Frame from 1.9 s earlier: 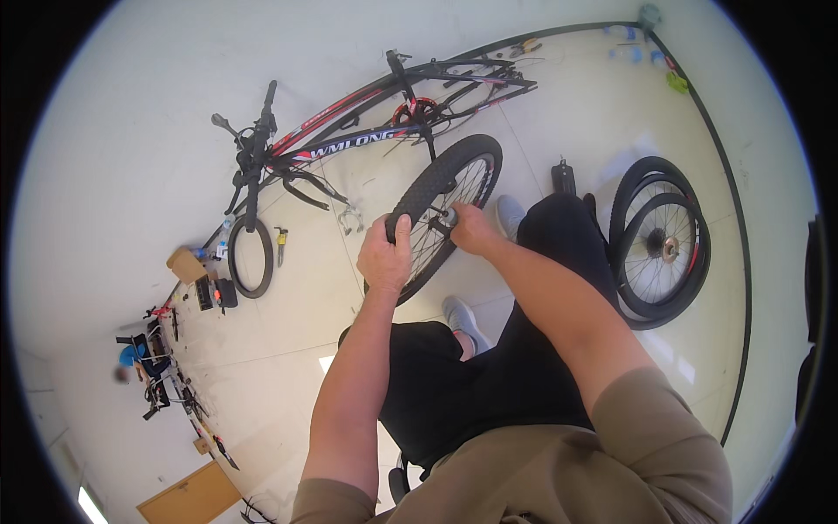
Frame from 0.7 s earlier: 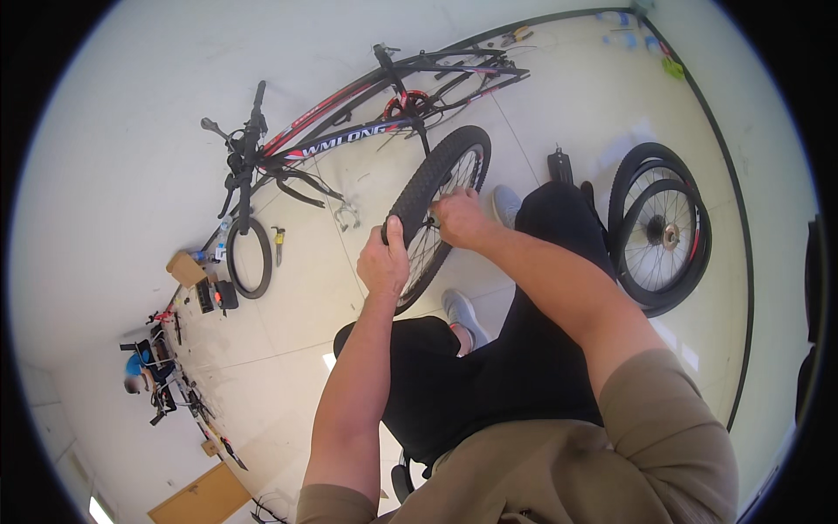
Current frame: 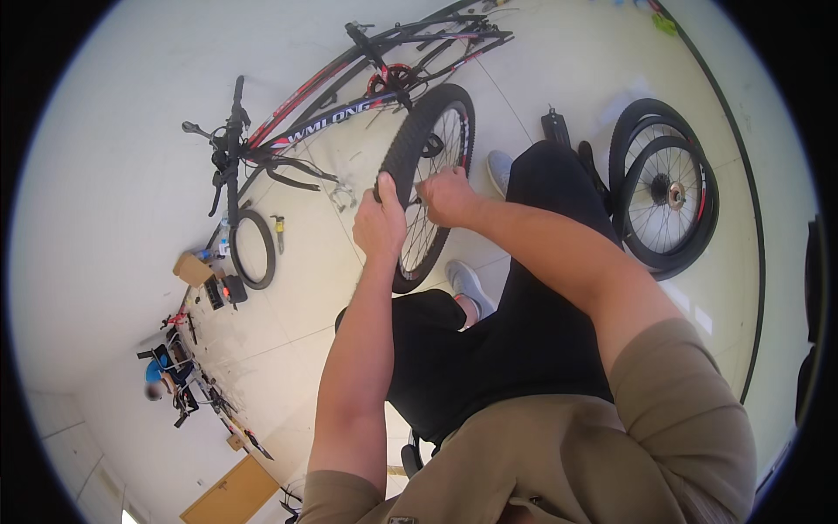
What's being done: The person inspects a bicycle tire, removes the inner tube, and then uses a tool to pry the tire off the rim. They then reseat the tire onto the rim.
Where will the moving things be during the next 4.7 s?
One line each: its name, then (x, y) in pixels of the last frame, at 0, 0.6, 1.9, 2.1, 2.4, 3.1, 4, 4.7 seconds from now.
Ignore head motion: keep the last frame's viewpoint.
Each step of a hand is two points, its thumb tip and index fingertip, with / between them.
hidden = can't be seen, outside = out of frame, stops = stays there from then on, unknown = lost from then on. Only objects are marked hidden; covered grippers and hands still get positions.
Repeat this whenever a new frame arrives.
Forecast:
bicycle wheel with black knobby tire: (428, 187) (413, 187) (417, 198) (414, 198) (409, 197) (425, 204) (425, 212) (403, 185)
gray-handled prying tool: (422, 196) (410, 185) (416, 204) (422, 215) (423, 215) (419, 176) (410, 191) (391, 205)
left hand: (383, 177)/(379, 197) (387, 204)/(373, 200) (394, 218)/(382, 209) (399, 228)/(381, 218) (398, 231)/(381, 222) (421, 255)/(396, 248) (391, 204)/(385, 215) (400, 261)/(390, 259)
right hand: (433, 210)/(428, 201) (416, 194)/(408, 181) (430, 208)/(422, 204) (432, 223)/(423, 217) (429, 221)/(421, 215) (425, 188)/(417, 180) (411, 203)/(409, 195) (400, 216)/(395, 206)

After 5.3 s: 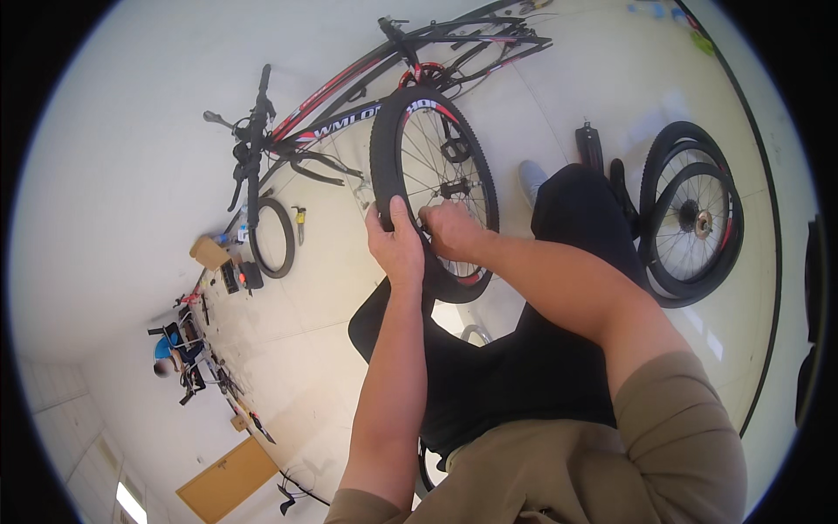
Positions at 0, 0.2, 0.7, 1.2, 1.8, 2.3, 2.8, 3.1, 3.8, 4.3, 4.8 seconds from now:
bicycle wheel with black knobby tire: (436, 194) (438, 192) (438, 200) (441, 206) (444, 211) (445, 219) (445, 222) (445, 224) (450, 228) (450, 231) (435, 207)
gray-handled prying tool: (427, 227) (426, 226) (424, 213) (427, 210) (429, 204) (425, 215) (424, 228) (422, 225) (429, 202) (424, 204) (418, 231)
left hand: (395, 201)/(375, 202) (396, 203)/(380, 203) (403, 227)/(386, 224) (413, 242)/(395, 238) (422, 254)/(404, 248) (429, 279)/(410, 267) (410, 214)/(381, 212) (405, 222)/(383, 217) (421, 231)/(398, 228) (421, 249)/(395, 244) (433, 278)/(401, 271)
right hand: (436, 238)/(430, 226) (436, 239)/(430, 228) (432, 225)/(426, 215) (436, 222)/(430, 210) (436, 215)/(431, 206) (434, 230)/(431, 220) (435, 240)/(430, 230) (430, 235)/(428, 228) (429, 215)/(429, 208) (423, 219)/(426, 210) (429, 244)/(420, 231)

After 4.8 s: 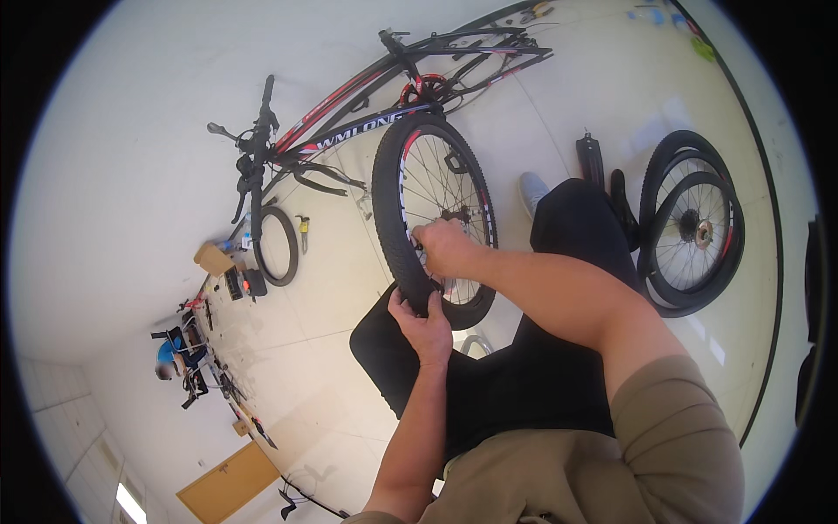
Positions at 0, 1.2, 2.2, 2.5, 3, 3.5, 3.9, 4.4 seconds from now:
bicycle wheel with black knobby tire: (436, 220) (441, 224) (447, 229) (444, 239) (447, 241) (447, 248) (439, 246) (432, 227)
gray-handled prying tool: (419, 244) (424, 231) (426, 211) (418, 252) (421, 247) (423, 263) (411, 268) (423, 270)
left hand: (433, 291)/(402, 284) (400, 237)/(400, 238) (412, 251)/(401, 248) (407, 289)/(401, 285) (413, 285)/(411, 282) (390, 226)/(378, 233) (385, 228)/(370, 232) (395, 226)/(373, 228)
right hand: (430, 256)/(422, 244) (431, 243)/(428, 236) (433, 227)/(428, 218) (424, 267)/(422, 255) (428, 264)/(424, 252) (434, 270)/(431, 260) (428, 275)/(422, 267) (436, 278)/(432, 272)

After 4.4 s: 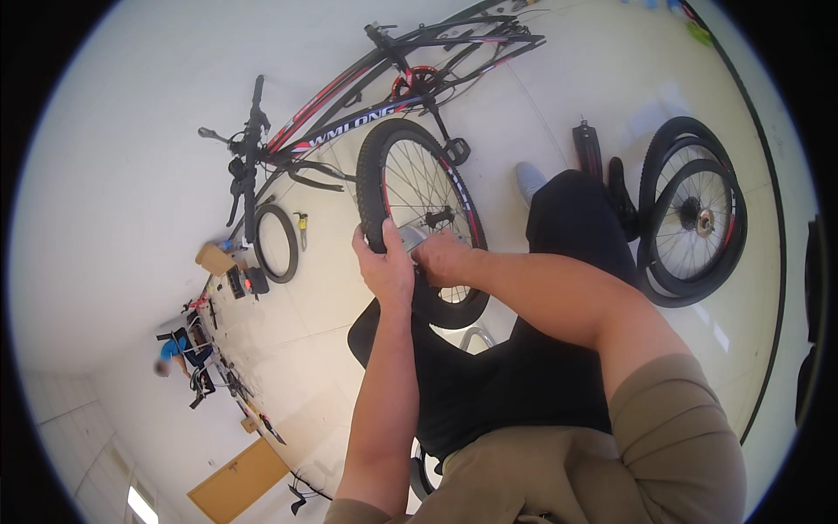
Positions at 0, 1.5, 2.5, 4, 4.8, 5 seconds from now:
gray-handled prying tool: (418, 266) (412, 254) (408, 252) (414, 259) (412, 233) (411, 233)
left hand: (387, 224)/(365, 226) (369, 240)/(377, 242) (385, 254)/(376, 245) (378, 262)/(374, 250) (391, 261)/(385, 251) (395, 264)/(389, 253)
right hand: (432, 273)/(427, 267) (426, 259)/(424, 251) (424, 262)/(423, 252) (432, 264)/(423, 262) (427, 244)/(415, 237) (428, 243)/(416, 236)

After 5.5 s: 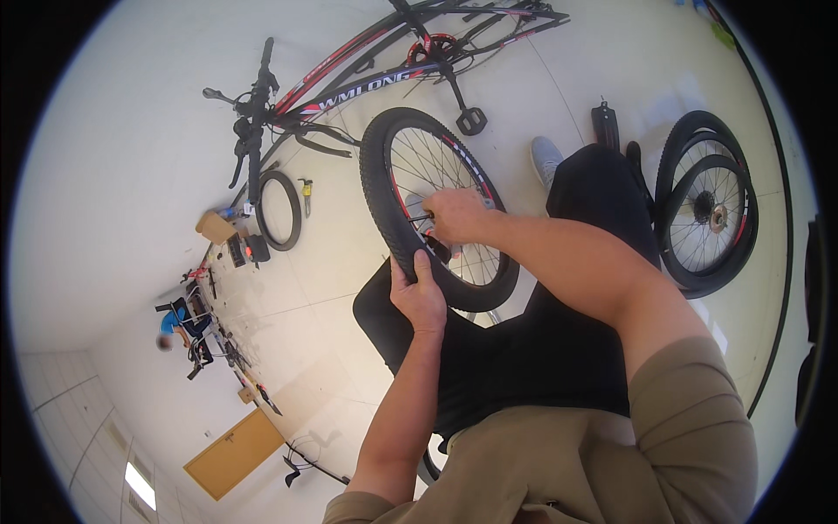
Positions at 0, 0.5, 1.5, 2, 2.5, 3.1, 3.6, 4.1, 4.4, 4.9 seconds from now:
bicycle wheel with black knobby tire: (439, 208) (442, 207) (434, 191) (433, 192) (435, 200) (443, 209) (448, 217) (447, 218) (430, 198) (429, 200)
gray-handled prying tool: (426, 216) (424, 212) (425, 232) (427, 237) (424, 218) (424, 218) (424, 227) (422, 228) (431, 221) (443, 239)
left hand: (421, 251)/(406, 238) (429, 249)/(411, 237) (395, 193)/(393, 201) (384, 197)/(384, 202) (392, 217)/(401, 221) (416, 243)/(415, 242) (434, 268)/(421, 265) (398, 186)/(402, 196) (407, 187)/(403, 195) (409, 206)/(391, 208)
right hand: (444, 226)/(435, 220) (433, 226)/(428, 215) (444, 240)/(441, 235) (445, 241)/(442, 237) (439, 225)/(436, 220) (433, 227)/(431, 219) (438, 241)/(432, 233) (439, 237)/(428, 233) (449, 228)/(436, 224) (457, 247)/(447, 241)

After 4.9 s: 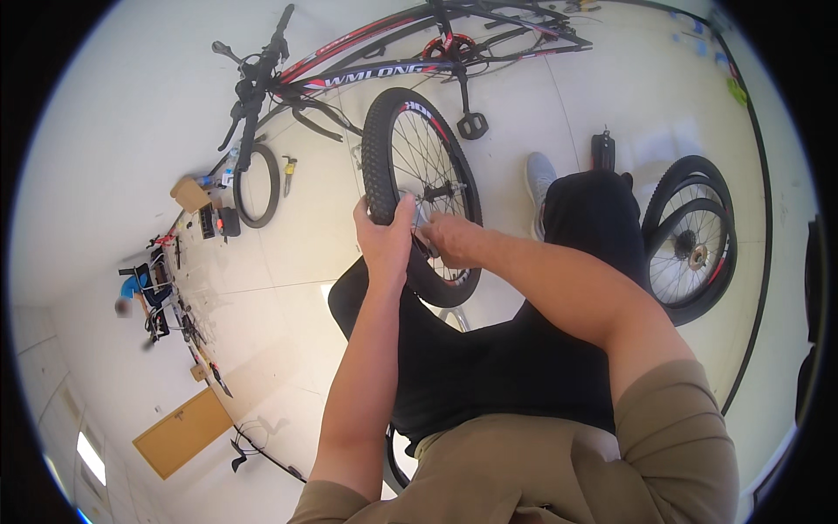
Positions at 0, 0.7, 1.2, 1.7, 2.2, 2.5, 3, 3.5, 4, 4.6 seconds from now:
bicycle wheel with black knobby tire: (423, 196) (423, 198) (423, 202) (428, 205) (431, 208) (434, 212) (435, 219) (432, 222) (425, 192) (426, 195)
gray-handled prying tool: (427, 238) (420, 241) (418, 229) (415, 219) (417, 209) (420, 202) (417, 201) (413, 213) (415, 229) (414, 227)
left hand: (403, 200)/(382, 200) (380, 197)/(384, 197) (383, 209)/(385, 209) (392, 217)/(398, 217) (403, 228)/(406, 226) (410, 237)/(411, 232) (423, 262)/(414, 254) (376, 172)/(388, 182) (384, 195)/(382, 199) (382, 194)/(380, 194)
right hand: (440, 248)/(430, 240) (435, 249)/(426, 242) (430, 237)/(426, 228) (426, 230)/(422, 223) (429, 221)/(423, 211) (431, 213)/(423, 205) (431, 212)/(421, 202) (426, 223)/(417, 210) (430, 236)/(427, 230) (429, 235)/(424, 229)

